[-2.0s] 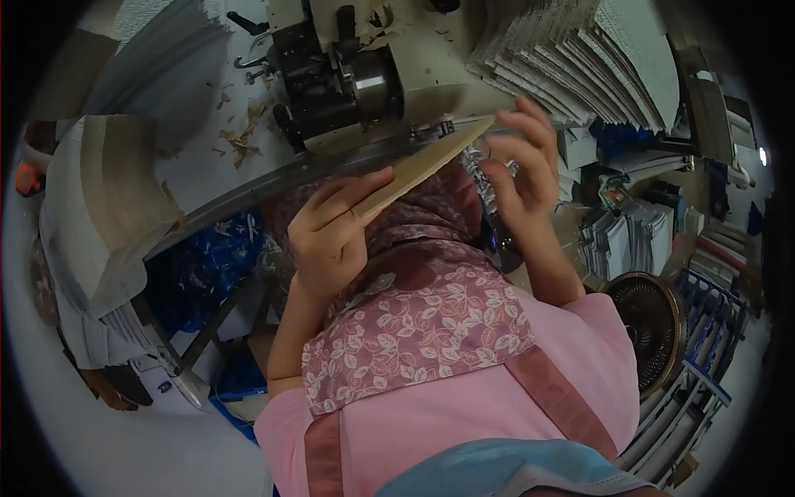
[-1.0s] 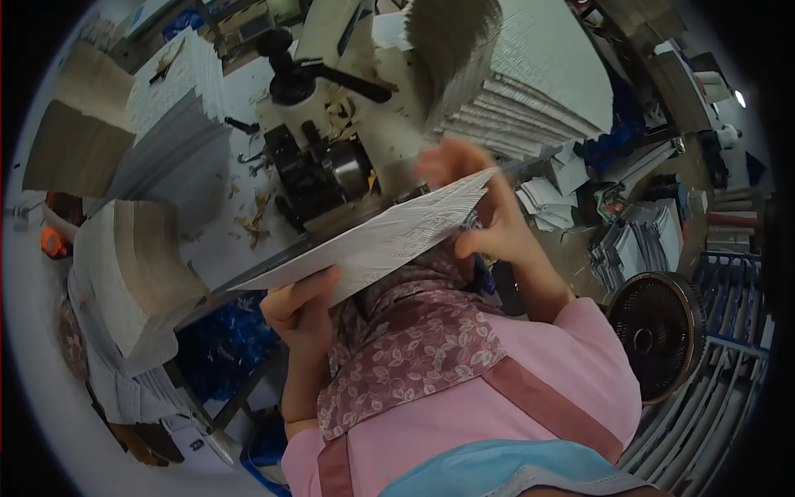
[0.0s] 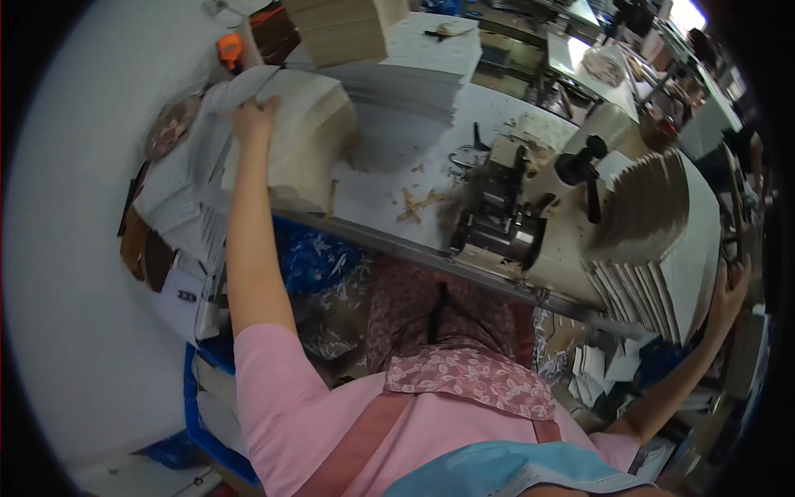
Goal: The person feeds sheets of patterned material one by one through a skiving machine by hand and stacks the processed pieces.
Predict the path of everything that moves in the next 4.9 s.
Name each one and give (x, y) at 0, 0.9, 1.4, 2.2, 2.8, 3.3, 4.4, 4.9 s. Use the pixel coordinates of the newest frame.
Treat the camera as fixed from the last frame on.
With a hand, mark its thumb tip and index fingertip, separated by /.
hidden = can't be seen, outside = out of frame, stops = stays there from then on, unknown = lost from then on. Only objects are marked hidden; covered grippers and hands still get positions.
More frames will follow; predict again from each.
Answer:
white patterned sheet with tan back: (693, 248) (694, 267) stops
white patterned sheet with tan back: (283, 134) (452, 252) (454, 247) (471, 254) (510, 270) (523, 275) (515, 326) (475, 273)
left hand: (276, 98)/(252, 105) (441, 261)/(425, 227) (442, 246)/(440, 228) (458, 250)/(459, 233) (499, 263)/(500, 248) (508, 265)/(511, 251) (500, 318)/(500, 320) (529, 363)/(535, 361)
right hand: (737, 267)/(746, 252) (492, 265)/(495, 254) (492, 256)/(491, 248) (507, 259)/(505, 251) (548, 274)/(547, 265) (555, 284)/(555, 276) (590, 315)/(592, 306) (512, 304)/(512, 286)

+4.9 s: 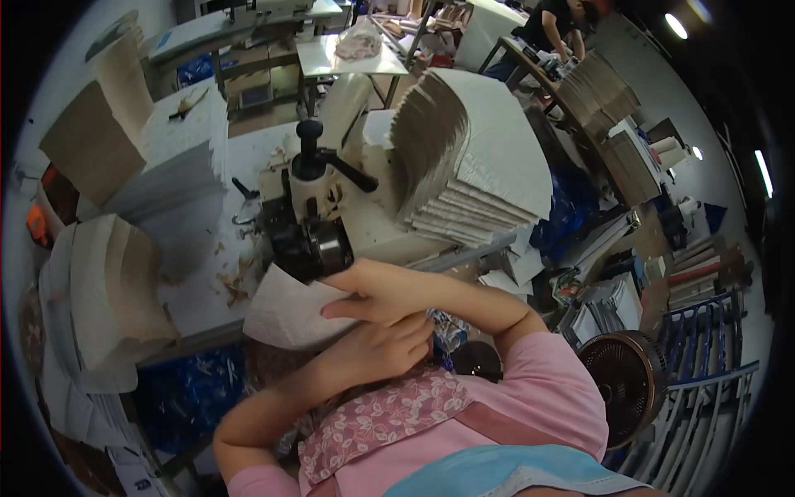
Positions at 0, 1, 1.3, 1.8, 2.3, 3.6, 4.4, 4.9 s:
white patterned sheet with tan back: (302, 311) (341, 308) (364, 287) (390, 278) (352, 294) stops
left hand: (405, 348)/(410, 342) (314, 335)/(308, 321) (336, 320)/(329, 300) (380, 296)/(378, 272) (336, 308)/(343, 289) (332, 312)/(337, 299) (340, 311)/(344, 296) (339, 312)/(344, 300)
right hand: (335, 318)/(326, 303) (370, 315)/(358, 306) (390, 287)/(378, 280) (415, 288)/(394, 276) (378, 297)/(354, 298) (380, 292)/(359, 297) stops

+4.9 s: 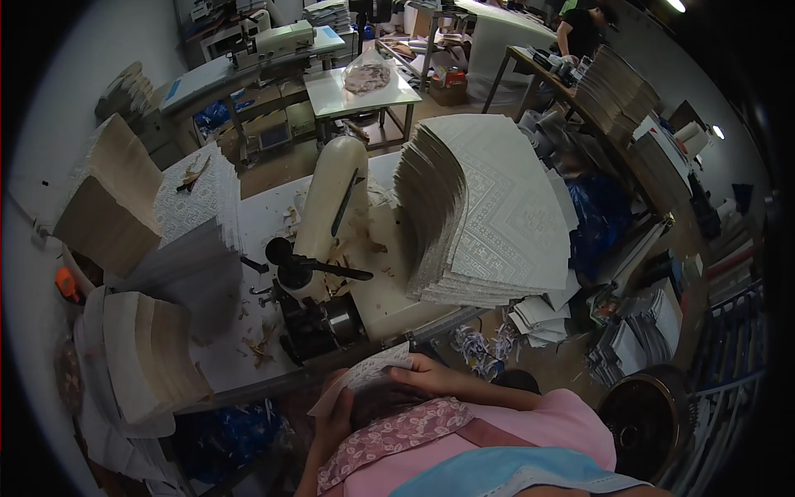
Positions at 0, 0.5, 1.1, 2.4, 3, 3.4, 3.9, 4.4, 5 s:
white patterned sheet with tan back: (363, 373) (364, 374) (365, 383) (381, 372) (308, 418) (323, 409) (322, 389) (297, 365) (300, 366)
left hand: (348, 392)/(353, 379) (350, 392)/(355, 379) (349, 399)/(356, 388) (371, 397)/(377, 380) (306, 432)/(305, 419) (311, 427)/(306, 413) (311, 405)/(290, 390) (281, 379)/(274, 366) (276, 382)/(266, 365)
right hand: (391, 374)/(374, 374) (393, 374)/(375, 374) (394, 377)/(380, 381) (415, 377)/(400, 368) (345, 410)/(334, 407) (359, 415)/(347, 406) (357, 385)/(364, 370) (330, 363)/(328, 355) (329, 373)/(323, 364)

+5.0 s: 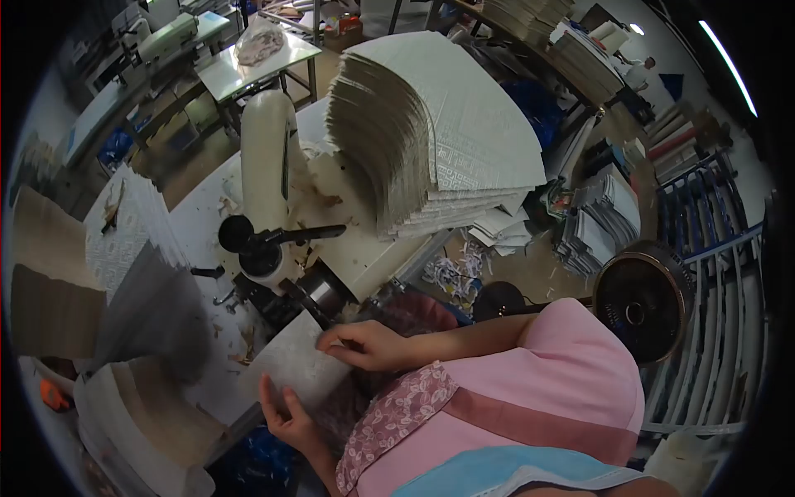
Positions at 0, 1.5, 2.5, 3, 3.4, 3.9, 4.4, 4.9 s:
white patterned sheet with tan back: (301, 360) (322, 381) (310, 391) (312, 388) (330, 389) (389, 418) (363, 454) (316, 363)
left hand: (285, 389)/(265, 375) (319, 412)/(312, 401) (322, 420)/(317, 410) (318, 422)/(311, 412) (368, 413)/(365, 400) (502, 439)/(526, 430) (475, 495)/(491, 495) (318, 395)/(304, 382)
right hand: (334, 354)/(324, 347) (537, 416)/(503, 422) outside unknown

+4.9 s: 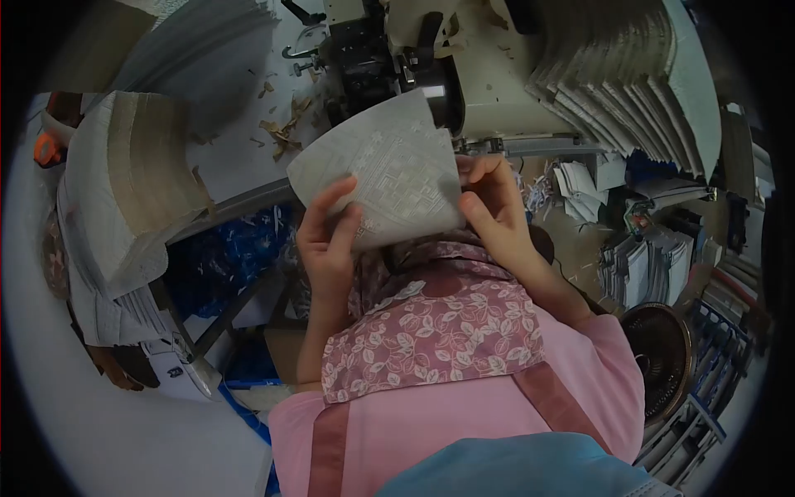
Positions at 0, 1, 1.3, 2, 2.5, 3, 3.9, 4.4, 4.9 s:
white patterned sheet with tan back: (385, 171) (359, 153) (359, 160) (357, 161) (358, 165) (357, 172) (360, 186) (351, 157) (357, 155)
left hand: (356, 215)/(348, 188) (337, 175)/(321, 150) (327, 191)/(321, 170) (332, 188)/(333, 172) (334, 211)/(328, 180) (332, 221)/(316, 182) (327, 217)/(299, 186) (325, 182)/(302, 152) (332, 177)/(313, 150)
right hand: (462, 199)/(472, 173) (410, 154)/(403, 140) (410, 170)/(400, 158) (420, 191)/(404, 177) (422, 187)/(406, 171) (441, 197)/(419, 180) (417, 190)/(402, 170) (411, 157)/(400, 143) (412, 152)/(401, 140)

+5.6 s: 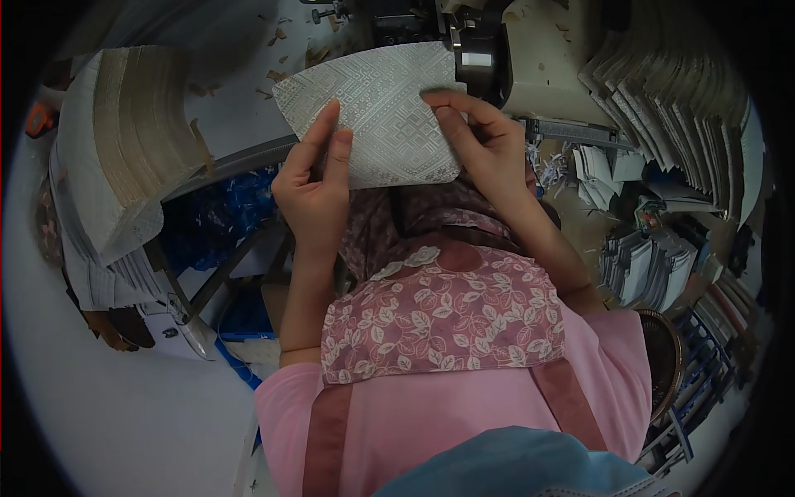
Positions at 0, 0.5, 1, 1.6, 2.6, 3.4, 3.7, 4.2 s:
white patterned sheet with tan back: (379, 116) (419, 108) (497, 106) (566, 181) hidden hidden hidden hidden
white patterned sheet with tan back: (78, 147) (78, 147) (78, 147) (78, 147) (95, 142) (320, 193) (367, 135) (368, 119)
left hand: (348, 133)/(332, 103) (392, 128)/(381, 96) (467, 117)/(461, 87) (522, 211)/(546, 199) (68, 133)/(71, 147) (229, 241)/(163, 236) (351, 170)/(285, 136) (346, 136)/(319, 105)
right hand: (442, 113)/(430, 98) (485, 108)/(474, 93) (554, 122)/(548, 105) (559, 162)/(573, 140) unknown

